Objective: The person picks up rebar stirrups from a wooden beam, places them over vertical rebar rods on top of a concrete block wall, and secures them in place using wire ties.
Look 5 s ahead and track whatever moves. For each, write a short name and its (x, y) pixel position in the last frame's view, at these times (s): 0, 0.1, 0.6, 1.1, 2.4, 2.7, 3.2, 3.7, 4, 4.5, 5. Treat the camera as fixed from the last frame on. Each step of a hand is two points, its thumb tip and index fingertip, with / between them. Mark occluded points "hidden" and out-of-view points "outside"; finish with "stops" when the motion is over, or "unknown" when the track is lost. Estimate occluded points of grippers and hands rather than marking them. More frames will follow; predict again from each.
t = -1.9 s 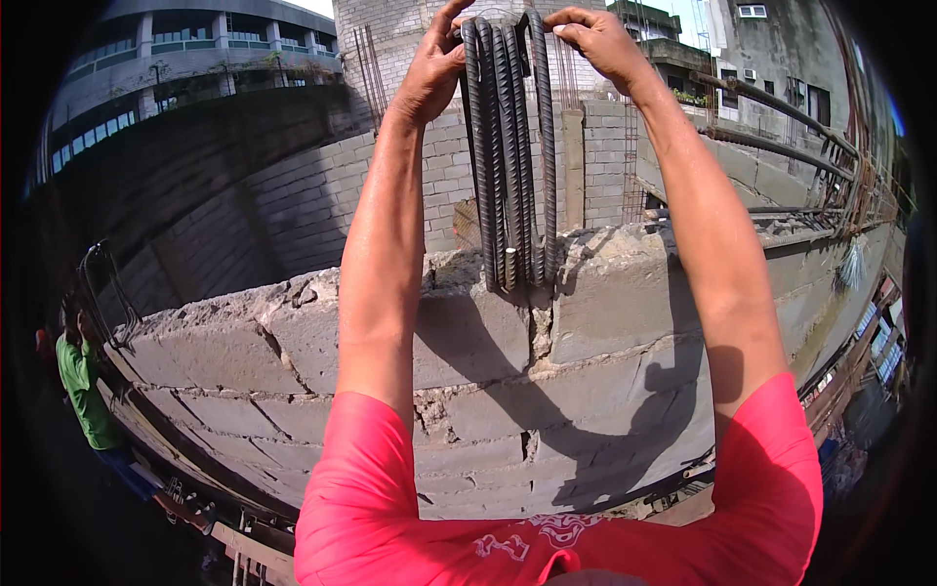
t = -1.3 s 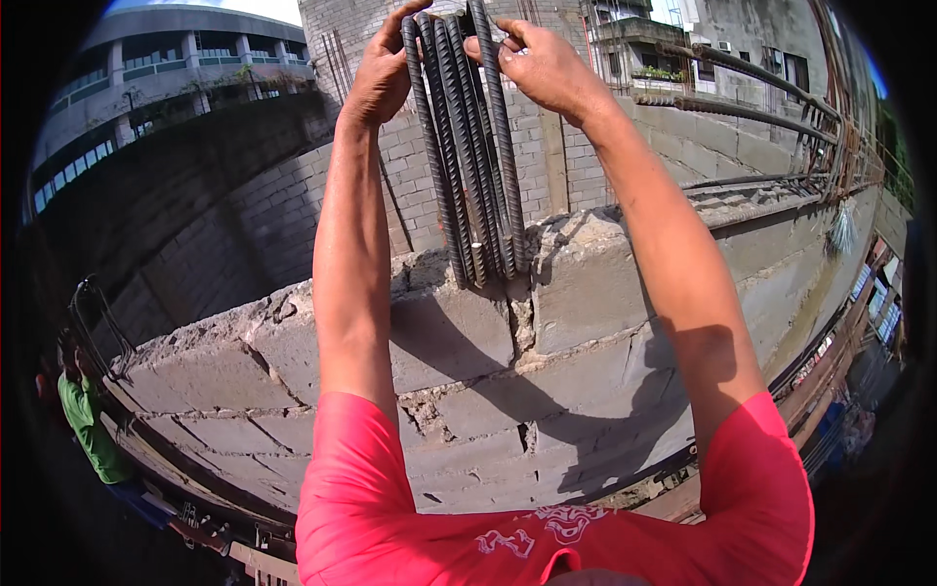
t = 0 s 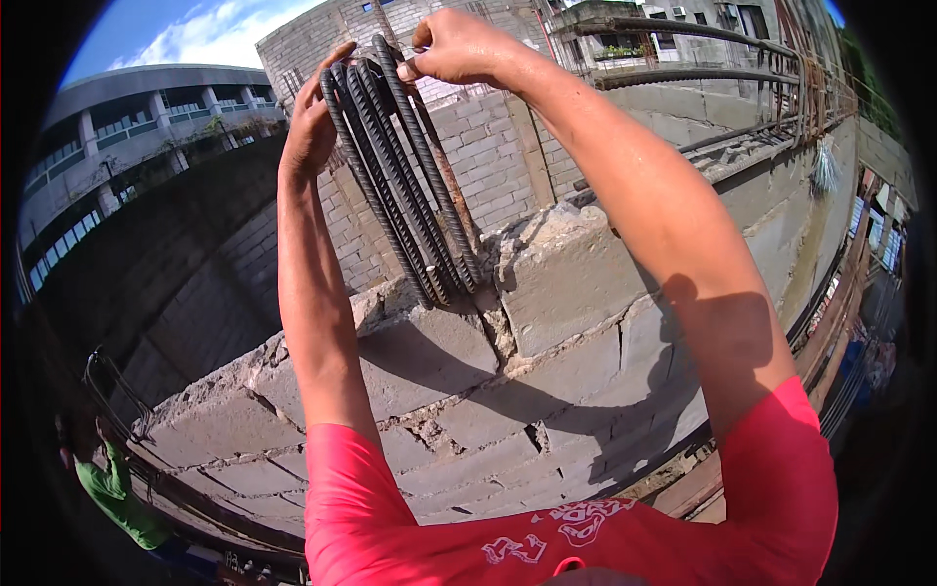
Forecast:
small metal wire-twisting hook: (413, 54) (412, 57) (412, 53) (414, 55) (419, 78) (419, 79) (436, 83) (405, 56) (403, 53) stops
left hand: (344, 85)/(351, 47) (351, 82)/(357, 49) (365, 71)/(364, 52) (365, 69)/(358, 54) (400, 54)/(380, 28) (394, 61)/(384, 26) (383, 56)/(380, 34) (374, 58)/(376, 43) (393, 53)/(381, 42) (398, 52)/(381, 42) (391, 55)/(374, 43)
right hand: (402, 79)/(421, 57) (402, 64)/(419, 49) (415, 56)/(443, 68) (417, 58)/(417, 56) (418, 76)/(420, 77) (420, 79)/(421, 77) (433, 74)/(419, 64) (417, 77)/(401, 48) (393, 51)/(398, 39) (397, 33)/(395, 28) (392, 46)/(418, 63)

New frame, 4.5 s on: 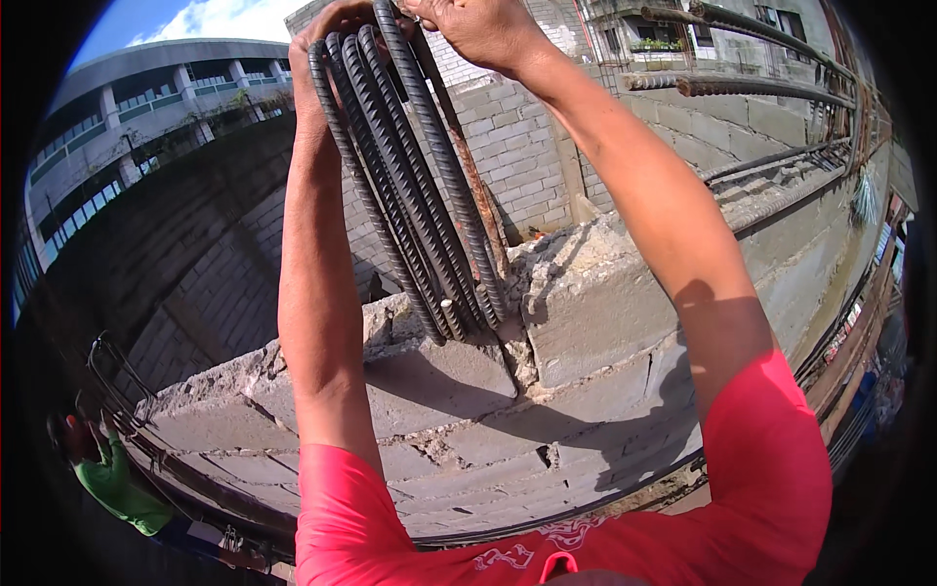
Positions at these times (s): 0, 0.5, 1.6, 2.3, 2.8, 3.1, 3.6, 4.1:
bundle of dark rebar stirrups: (401, 176) (395, 180) (389, 193) (436, 170) (413, 172) (400, 178) stops
small metal wire-twisting hook: (414, 19) (413, 28) hidden (472, 36) (428, 25) (421, 24) (410, 22) (409, 25)
left hand: (411, 23)/(391, 10) (401, 26)/(381, 12) (381, 29)/(375, 17) (392, 25)/(387, 16) (386, 34)/(379, 23) (395, 31)/(370, 30) (408, 28)/(389, 25) (397, 30)/(371, 36)
right hand: outside (407, 17)/(438, 37) (396, 6)/(407, 16) (454, 16)/(439, 9) (427, 32)/(422, 11) (406, 7)/(398, 3) outside (405, 8)/(412, 36)

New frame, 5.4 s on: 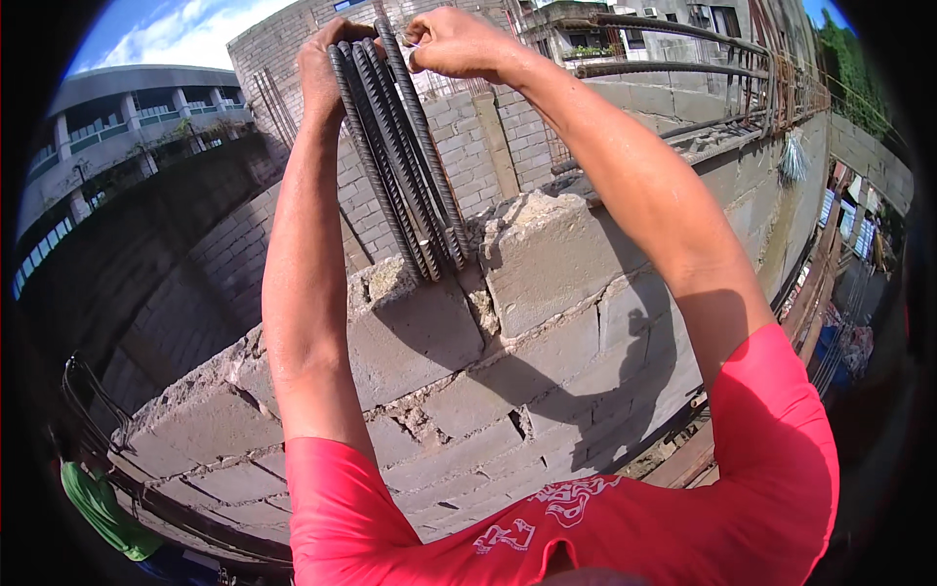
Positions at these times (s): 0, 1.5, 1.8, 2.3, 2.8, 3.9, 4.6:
bundle of dark rebar stirrups: (395, 154) (398, 190) (403, 155) (394, 149) (381, 156) (398, 193) (422, 195)
left hand: (380, 42)/(370, 35) (401, 148)/(402, 153) (444, 146)/(426, 149) (437, 153)/(418, 152) (325, 23)/(367, 48) (381, 11)/(381, 39) (392, 188)/(404, 181)
right hand: (411, 57)/(422, 53) (435, 239)/(439, 220) (458, 227)/(458, 204) (450, 239)/(453, 223) (443, 247)/(444, 228) (457, 235)/(449, 223) (460, 292)/(476, 209)

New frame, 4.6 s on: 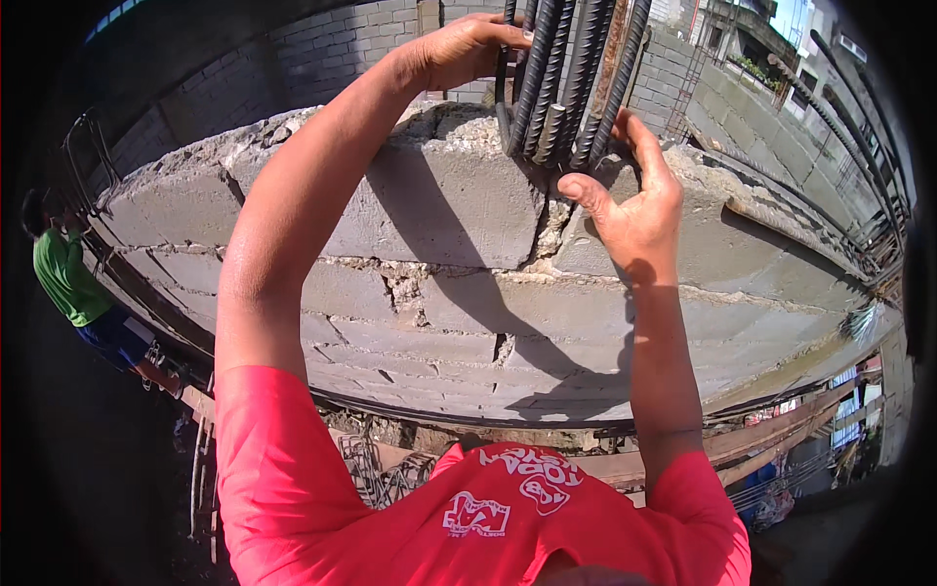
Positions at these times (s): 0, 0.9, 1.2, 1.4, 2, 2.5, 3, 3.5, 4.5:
bundle of dark rebar stirrups: (571, 59) (592, 63) (591, 38) (576, 52) (574, 31) stops
left hand: (536, 33)/(550, 37) (587, 75)/(590, 80) (572, 66)/(572, 70) (568, 72)/(573, 76) (472, 104)/(486, 31) (508, 36)/(595, 70) (520, 39)/(527, 36) (530, 83)/(513, 49) (818, 250)/(815, 217)
right hand: (554, 186)/(621, 113) (550, 176)/(620, 142) (532, 180)/(610, 156) (528, 180)/(604, 156) (558, 432)/(568, 431) (551, 537)/(537, 542) (565, 528)/(553, 529) (495, 559)/(488, 563) (544, 565)/(537, 565)

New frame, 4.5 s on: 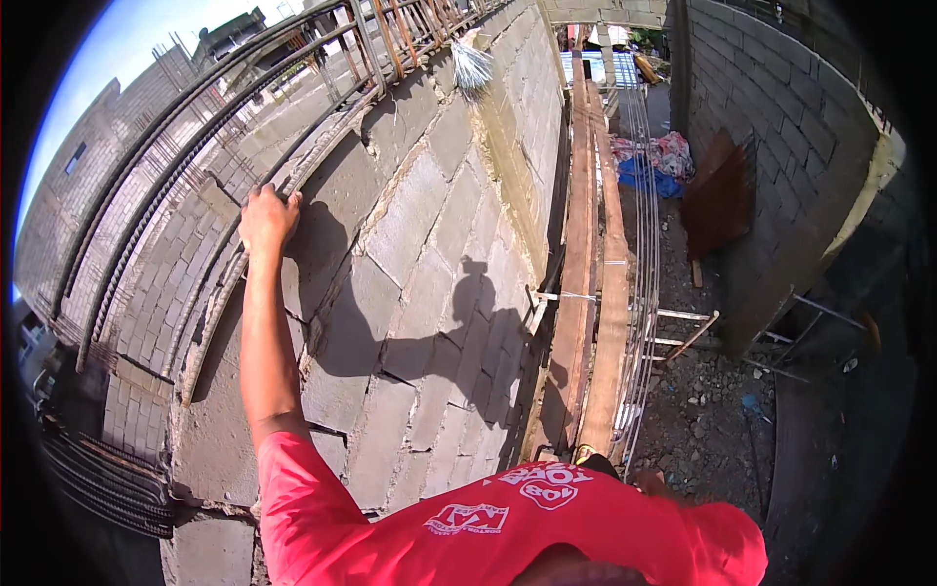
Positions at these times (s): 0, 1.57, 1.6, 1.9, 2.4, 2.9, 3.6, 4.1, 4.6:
left hand: (295, 194)/(269, 189) (277, 211)/(249, 226) (279, 212)/(255, 231) (276, 218)/(253, 234) (319, 167)/(285, 182) (321, 165)/(290, 176) (309, 178)/(282, 187) (314, 177)/(292, 176) (307, 163)/(302, 165)
right hand: (634, 473)/(632, 478) (655, 369)/(659, 376) (652, 354)/(655, 360) (589, 249)/(592, 257) (564, 245)/(570, 251) (525, 194)/(528, 198) (490, 101)/(491, 108) (485, 104)/(488, 109) (482, 100)/(485, 102)

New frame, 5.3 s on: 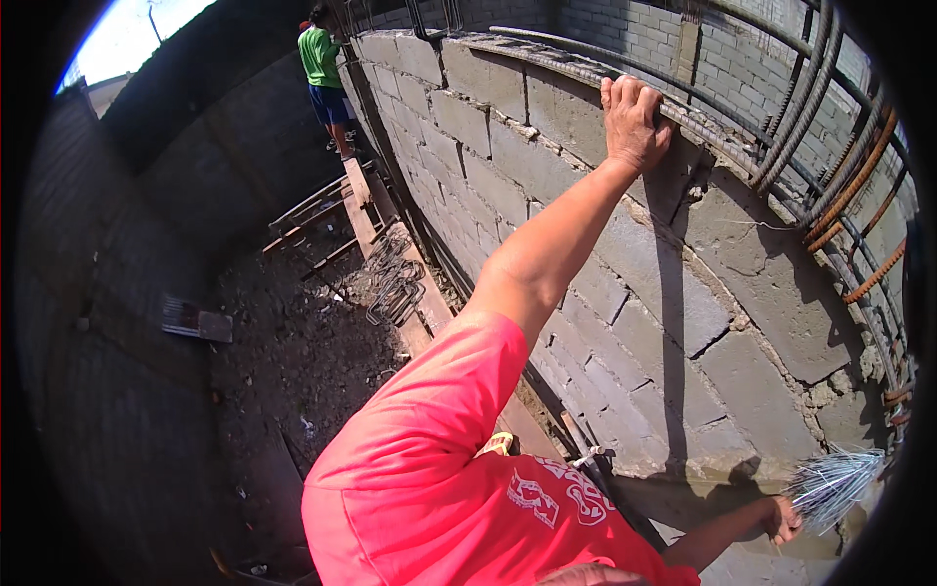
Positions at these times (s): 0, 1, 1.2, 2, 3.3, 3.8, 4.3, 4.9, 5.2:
left hand: (669, 122)/(657, 102) (699, 132)/(694, 107) (667, 124)/(656, 100) (690, 122)/(680, 100) (669, 124)/(663, 99) stops
right hand: (800, 521)/(798, 522) (788, 552)/(787, 558) (809, 509)/(811, 514) (818, 498)/(823, 498) (794, 529)/(793, 531) (793, 532)/(790, 535) unknown

